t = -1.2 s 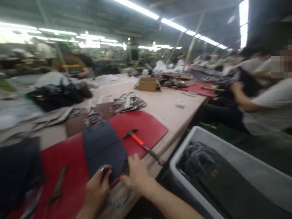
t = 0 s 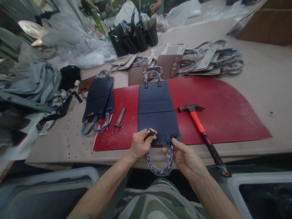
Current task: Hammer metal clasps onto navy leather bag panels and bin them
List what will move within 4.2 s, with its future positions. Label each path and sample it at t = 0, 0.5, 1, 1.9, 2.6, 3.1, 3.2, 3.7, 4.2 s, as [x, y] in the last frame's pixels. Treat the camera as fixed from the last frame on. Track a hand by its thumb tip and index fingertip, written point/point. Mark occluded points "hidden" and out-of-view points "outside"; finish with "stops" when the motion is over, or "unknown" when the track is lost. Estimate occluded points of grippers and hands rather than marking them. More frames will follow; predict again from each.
claw hammer with orange and black handle: [203, 133] [203, 133] [203, 133] [203, 133] [203, 133] [204, 132] [204, 132] [192, 147] [261, 132]
flat dark metal punch: [151, 133] [143, 126] [148, 129] [151, 131] [156, 134] [158, 133] [159, 133] [159, 133] [161, 132]
left hand: [154, 135]/[156, 133] [148, 129]/[148, 127] [152, 133]/[153, 130] [154, 135]/[156, 133] [158, 138]/[160, 136] stops
right hand: [170, 139]/[167, 139] [160, 144]/[160, 148] [159, 145]/[163, 150] [159, 145]/[160, 147] [176, 147]/[179, 154] [199, 133]/[203, 132] [197, 131]/[199, 132] [200, 156]/[211, 164] [229, 154]/[234, 165]

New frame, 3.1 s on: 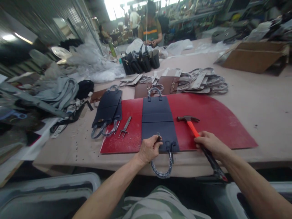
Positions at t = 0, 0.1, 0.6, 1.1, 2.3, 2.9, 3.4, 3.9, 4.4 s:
claw hammer with orange and black handle: [198, 139] [198, 138] [186, 145] [225, 129] [198, 136] stops
flat dark metal punch: [159, 139] [160, 140] [160, 140] [161, 138] [140, 126] [133, 131] [132, 133] stops
thin round metal punch: [117, 127] [117, 127] [117, 127] [117, 127] [117, 127] [117, 127] [127, 130] [139, 133] [154, 136]
left hand: [160, 142]/[161, 141] [160, 143]/[162, 141] [160, 143]/[162, 142] [161, 143]/[162, 142] [147, 129]/[147, 129] [133, 134]/[133, 133] [117, 126]/[118, 127] [121, 126]/[119, 127] [157, 135]/[154, 132]
right hand: [194, 139]/[197, 139] [192, 137]/[194, 138] [190, 147]/[199, 156] [206, 142]/[212, 152] [163, 147]/[163, 134] [163, 145]/[163, 133] [163, 144]/[163, 133] [162, 146]/[163, 133] [162, 146]/[163, 134]

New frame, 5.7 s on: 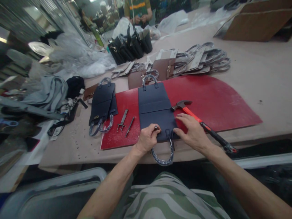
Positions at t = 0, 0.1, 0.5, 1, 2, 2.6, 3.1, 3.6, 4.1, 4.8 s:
claw hammer with orange and black handle: [199, 122] [198, 121] [196, 129] [186, 131] [192, 117] [195, 122] stops
thin round metal punch: [156, 128] [158, 129] [160, 127] [162, 129] [160, 129] [136, 120] [112, 127] [115, 130] [117, 128] [119, 132]
left hand: [158, 130]/[160, 131] [158, 131]/[161, 132] [159, 130]/[161, 132] [158, 131]/[161, 133] [159, 131]/[161, 133] [136, 116]/[137, 119] [117, 125]/[116, 127] [117, 130]/[116, 129] [114, 130]/[115, 131] [124, 121]/[123, 121]
right hand: [176, 129]/[175, 119] [187, 125]/[188, 117] [187, 127]/[190, 127] [188, 134]/[200, 143] [190, 118]/[191, 121] [164, 134]/[164, 121] stops

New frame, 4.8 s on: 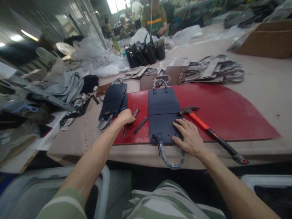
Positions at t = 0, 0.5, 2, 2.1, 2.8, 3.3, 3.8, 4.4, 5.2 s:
flat dark metal punch: [141, 125] [141, 125] [143, 122] [143, 121] [137, 121] [146, 124] [164, 131] [167, 133] [162, 127]
two-pronged metal marking tool: [133, 116] [127, 115] [133, 116] stops
left hand: [134, 120]/[132, 119] [131, 114]/[128, 116] [145, 124]/[142, 125] [145, 124]/[143, 125] [140, 119]/[136, 119] [149, 125]/[148, 124] [166, 132]/[168, 131] [171, 134]/[172, 133] [168, 129]/[165, 129]

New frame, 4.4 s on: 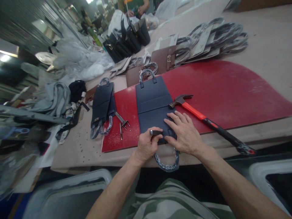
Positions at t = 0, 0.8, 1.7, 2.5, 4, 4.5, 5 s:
claw hammer with orange and black handle: [204, 119] [204, 119] [204, 119] [204, 119] [200, 132] [208, 133] [177, 119]
flat dark metal punch: [156, 133] [150, 127] [151, 127] [154, 129] [160, 129] [161, 129] [164, 133]
left hand: [160, 134]/[161, 132] [156, 128]/[154, 128] [158, 130]/[157, 128] [160, 132]/[160, 129] [162, 133]/[163, 131] [162, 133]/[163, 132] [163, 135]/[166, 134]
right hand: [166, 136]/[165, 120] [166, 135]/[165, 120] [166, 136]/[164, 120] [167, 135]/[165, 120] [209, 140]/[224, 149] [208, 142]/[221, 149] [173, 124]/[176, 123]

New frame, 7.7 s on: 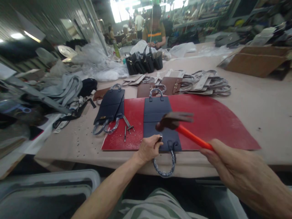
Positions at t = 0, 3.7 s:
white plastic bin: [50, 198] outside

